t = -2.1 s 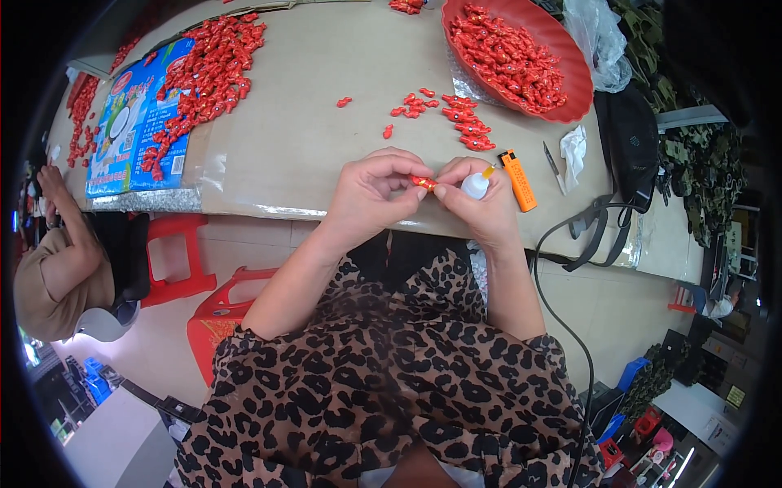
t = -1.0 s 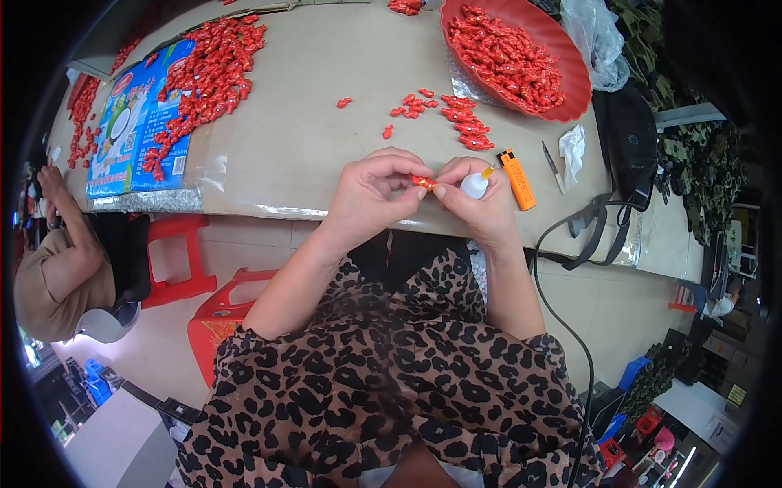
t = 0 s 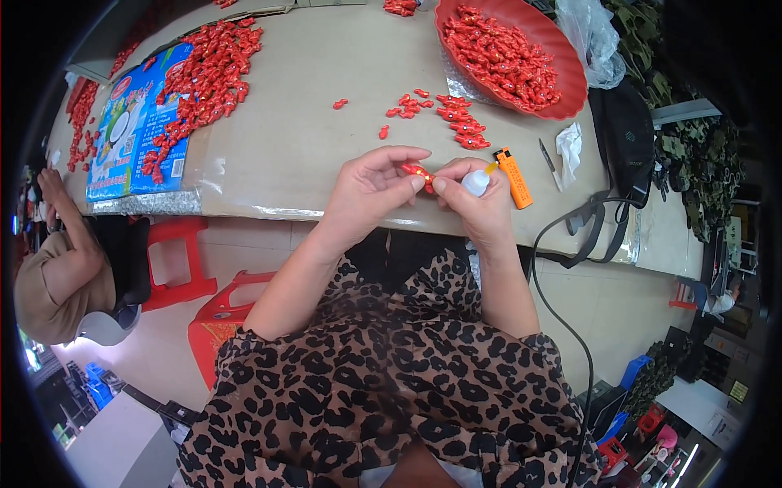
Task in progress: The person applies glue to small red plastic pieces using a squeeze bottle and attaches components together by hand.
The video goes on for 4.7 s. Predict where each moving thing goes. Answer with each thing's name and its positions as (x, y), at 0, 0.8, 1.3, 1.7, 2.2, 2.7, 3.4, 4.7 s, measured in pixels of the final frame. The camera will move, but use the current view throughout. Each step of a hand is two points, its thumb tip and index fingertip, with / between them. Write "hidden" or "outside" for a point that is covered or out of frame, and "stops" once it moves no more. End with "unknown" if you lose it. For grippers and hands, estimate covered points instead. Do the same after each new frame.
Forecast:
white squeeze glue bottle with yellow nozzle: (477, 182) (466, 172) (491, 173) (514, 198) (511, 193) (478, 174) (474, 174) (485, 141)
red plastic ornament with gold marks: (418, 173) (413, 171) (421, 163) (471, 166) (483, 147) (470, 145) stops
red plastic ornament with gold marks: hidden hidden hidden hidden hidden hidden outside (394, 149)
left hand: (420, 183)/(430, 164) (419, 182)/(425, 161) (417, 169)/(420, 154) (453, 176)/(461, 166) (468, 166)/(478, 152) (281, 6)/(281, 1) outside (411, 168)/(405, 145)
right hand: (439, 183)/(441, 181) (433, 176)/(436, 177) (463, 163)/(459, 159) (493, 178)/(495, 178) (490, 177)/(497, 169) (480, 177)/(489, 153) (475, 177)/(480, 155) (507, 145)/(488, 127)

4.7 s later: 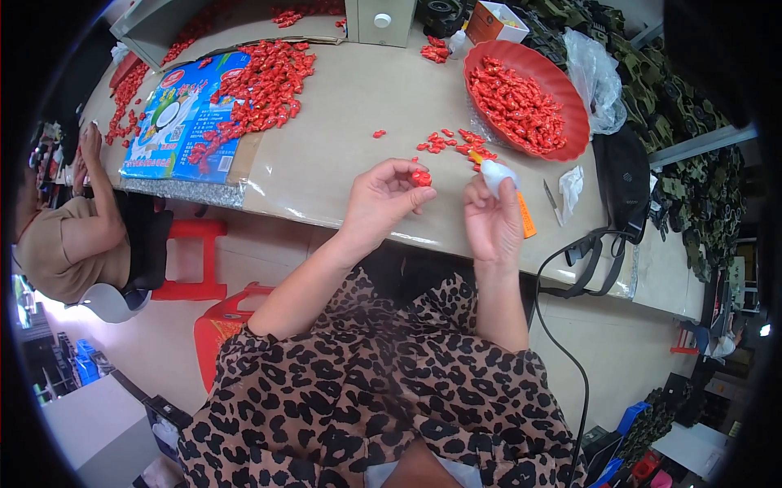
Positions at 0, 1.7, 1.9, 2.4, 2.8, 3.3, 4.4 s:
white squeeze glue bottle with yellow nozzle: (496, 177) (486, 201) (487, 201) (486, 201) (487, 203) (499, 190) (489, 198)
right hand: (515, 181)/(499, 166) (481, 204)/(494, 193) (481, 204)/(493, 194) (479, 204)/(493, 192) (482, 205)/(494, 193) (517, 191)/(509, 180) (484, 199)/(494, 189)

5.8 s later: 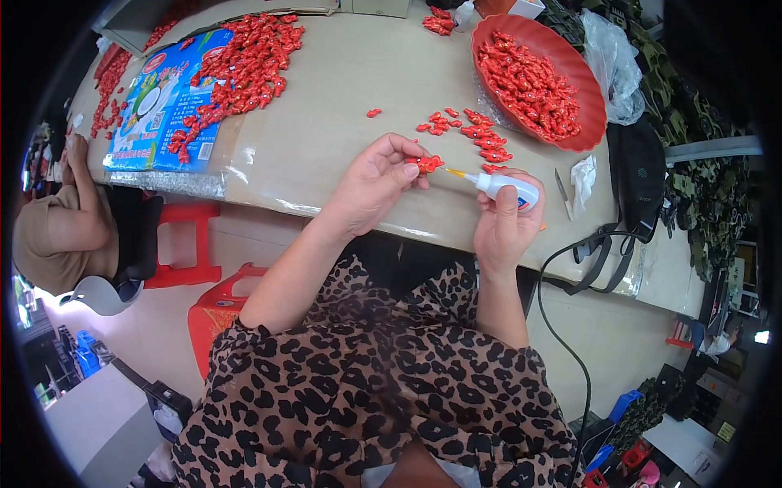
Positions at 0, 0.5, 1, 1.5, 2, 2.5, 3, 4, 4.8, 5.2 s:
white squeeze glue bottle with yellow nozzle: (505, 188) (501, 189) (500, 190) (504, 178) (482, 153) (454, 163) (484, 150) (505, 208) (502, 222) (501, 221)
red plastic ornament with gold marks: (425, 163) (424, 164) (423, 163) (403, 152) (385, 149) (382, 165) (387, 161) (452, 184) (452, 196) (451, 196)
tiny red plastic component: (412, 145) (412, 145) (412, 145) (412, 145) (412, 145) (415, 148) (438, 134) (472, 183) (464, 201) (463, 200)
left hand: (418, 167)/(421, 156) (418, 168)/(419, 154) (419, 169)/(419, 152) (388, 151)/(401, 145) (366, 147)/(378, 140) (364, 152)/(381, 152) (368, 149)/(382, 150) (436, 176)/(447, 175) (437, 182)/(448, 184) (437, 182)/(454, 183)
right hand: (513, 190)/(515, 179) (498, 187)/(508, 178) (500, 189)/(509, 178) (502, 190)/(508, 160) (477, 156)/(483, 136) (441, 158)/(434, 144) (445, 146)/(447, 141) (481, 192)/(479, 187) (466, 209)/(472, 203) (466, 208)/(472, 203)

